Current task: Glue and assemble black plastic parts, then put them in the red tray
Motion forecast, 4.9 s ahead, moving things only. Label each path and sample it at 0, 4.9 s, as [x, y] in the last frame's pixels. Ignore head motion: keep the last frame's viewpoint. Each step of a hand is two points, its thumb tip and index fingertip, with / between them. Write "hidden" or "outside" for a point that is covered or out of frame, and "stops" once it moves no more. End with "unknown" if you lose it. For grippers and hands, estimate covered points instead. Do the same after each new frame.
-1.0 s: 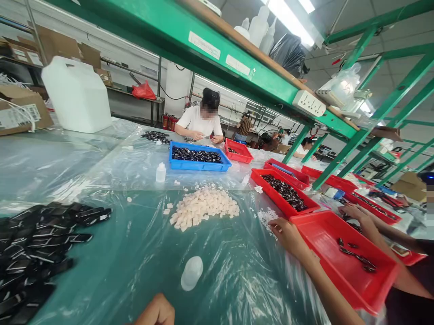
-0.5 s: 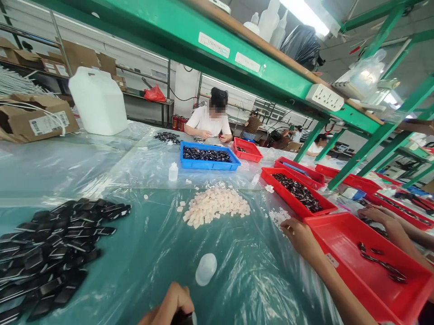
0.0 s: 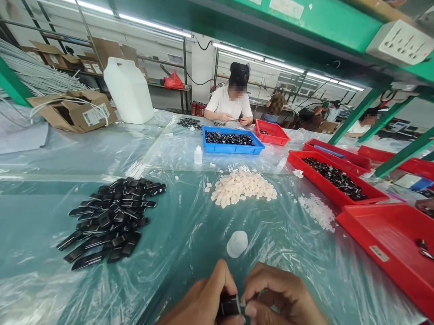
left hand: [240, 314]/[223, 303] [139, 256]/[139, 251]
right hand: [242, 308]/[239, 308] [262, 208]/[254, 211]

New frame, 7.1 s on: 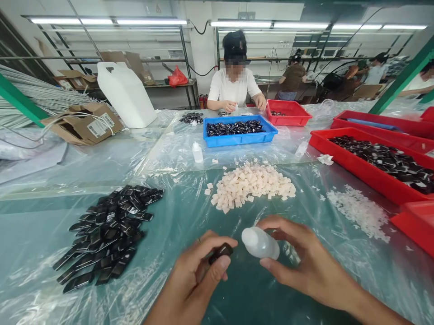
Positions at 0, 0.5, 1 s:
small translucent glue bottle: [260, 244] [261, 254] [279, 271]
black plastic part: [220, 253] [218, 260] [226, 266]
left hand: [231, 251]/[239, 246] [225, 262]/[236, 247] [225, 267]/[236, 254]
right hand: [264, 253]/[257, 238] [274, 257]/[257, 239] [286, 285]/[265, 262]

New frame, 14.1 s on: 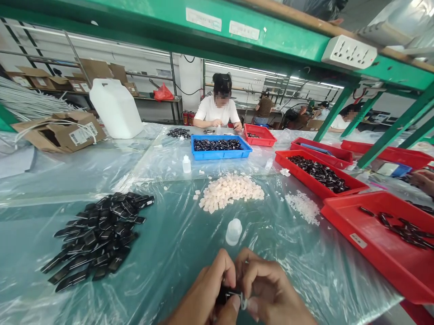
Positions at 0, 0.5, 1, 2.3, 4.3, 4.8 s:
black plastic part: [228, 294] [229, 300] [231, 307] [232, 307] hidden hidden
small clear plastic insert: [243, 302] [246, 309] [247, 317] [245, 315] hidden hidden
right hand: [242, 313]/[248, 311] outside/[248, 317] outside/[249, 318] [248, 321]/[248, 308] [318, 188]/[315, 191] [246, 201]/[240, 201]

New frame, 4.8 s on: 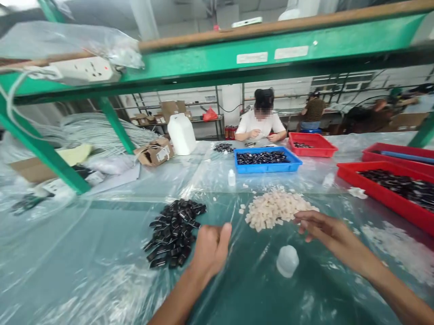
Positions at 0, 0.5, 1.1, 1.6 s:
black plastic part: hidden [197, 225] [234, 234] [241, 231]
left hand: [231, 223]/[223, 244] [198, 225]/[198, 222] [239, 232]/[233, 237] [245, 233]/[249, 231]
right hand: [305, 224]/[295, 222] [296, 261]/[282, 246] [308, 253]/[288, 244] [299, 267]/[282, 248]

